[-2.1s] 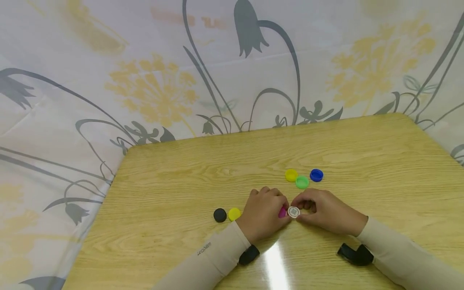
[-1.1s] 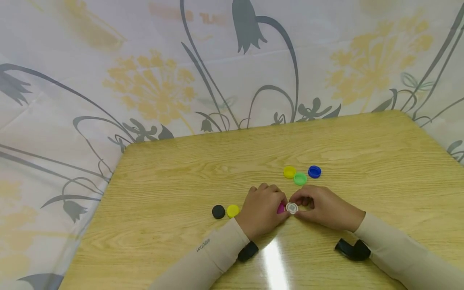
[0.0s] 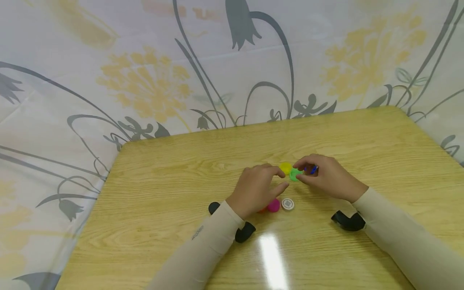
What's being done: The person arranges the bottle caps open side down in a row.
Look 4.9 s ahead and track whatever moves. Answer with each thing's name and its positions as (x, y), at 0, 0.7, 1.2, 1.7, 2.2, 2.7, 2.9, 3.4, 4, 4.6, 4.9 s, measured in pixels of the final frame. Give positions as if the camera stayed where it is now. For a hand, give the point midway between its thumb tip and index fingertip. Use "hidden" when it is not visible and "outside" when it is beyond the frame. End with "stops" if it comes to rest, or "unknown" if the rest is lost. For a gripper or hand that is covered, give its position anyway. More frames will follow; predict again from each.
left hand: (287, 181) (292, 179) (290, 181) (289, 182) (290, 183) (291, 173) (290, 170) (290, 167) (290, 165) (292, 165) (294, 169)
right hand: (297, 173) (298, 175) (296, 180) (295, 182) (295, 182) (294, 176) (294, 173) (292, 171) (293, 169) (295, 164) (295, 166)

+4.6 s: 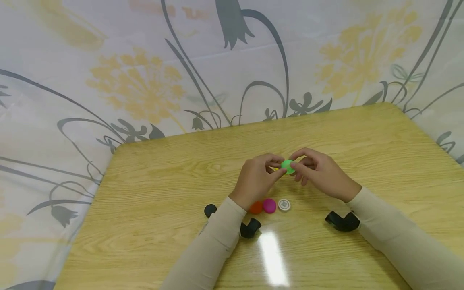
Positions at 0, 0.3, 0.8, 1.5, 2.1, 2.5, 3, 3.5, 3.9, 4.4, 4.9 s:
green bottle cap: (288, 167) (289, 168) (290, 166) (289, 166) (290, 168) (294, 176) (296, 190) (297, 196) (298, 199) stops
left hand: (287, 166) (289, 169) (288, 169) (288, 168) (288, 170) (292, 178) (294, 192) (295, 198) (296, 201) stops
right hand: (290, 164) (291, 166) (290, 166) (291, 168) (291, 169) (294, 178) (298, 192) (298, 198) (300, 202) stops

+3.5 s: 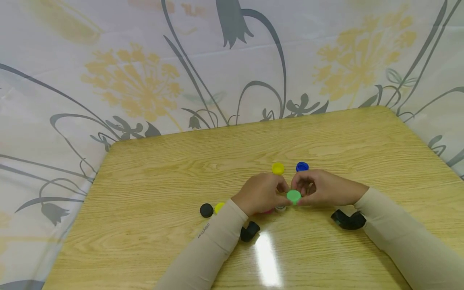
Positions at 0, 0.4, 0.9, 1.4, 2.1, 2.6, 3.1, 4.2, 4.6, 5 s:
left hand: (291, 198) (292, 201) (292, 202) (293, 203) (291, 199) (277, 169) (275, 166) (275, 169) (274, 168) (275, 161)
right hand: (295, 198) (297, 202) (297, 202) (298, 203) (299, 201) (292, 173) (284, 167) (279, 170) (278, 169) (279, 164)

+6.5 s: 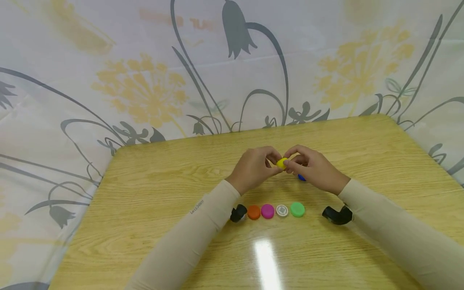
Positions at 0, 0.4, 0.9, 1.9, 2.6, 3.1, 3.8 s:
yellow bottle cap: (283, 164) (283, 166) (287, 164) (306, 185) (313, 196) (314, 203) (313, 207)
left hand: (283, 166) (281, 169) (285, 167) (303, 185) (311, 197) (312, 204) (311, 207)
right hand: (285, 161) (286, 164) (291, 167) (308, 185) (315, 198) (316, 204) (314, 208)

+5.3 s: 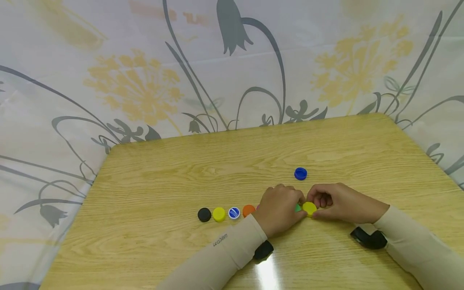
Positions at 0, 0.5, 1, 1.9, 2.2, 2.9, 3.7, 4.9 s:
left hand: (307, 208) (306, 207) (304, 192) (299, 182) (298, 186) (299, 184) (296, 167) (300, 170)
right hand: (310, 209) (310, 208) (312, 188) (304, 175) (304, 178) (303, 180) (300, 169) (303, 164)

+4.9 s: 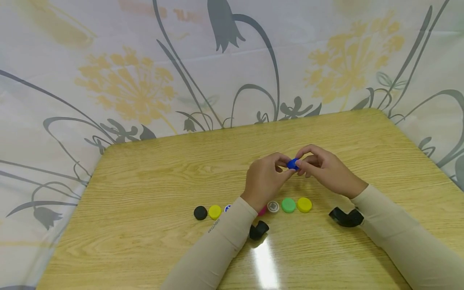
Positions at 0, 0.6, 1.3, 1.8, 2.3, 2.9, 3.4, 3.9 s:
dark blue bottle cap: (294, 164) (297, 164) (298, 160) (307, 171) (317, 189) (320, 199) (319, 202) (320, 203)
left hand: (295, 166) (295, 164) (298, 162) (307, 174) (316, 189) (318, 202) stops
right hand: (297, 161) (299, 161) (299, 160) (309, 173) (318, 190) (321, 200) stops

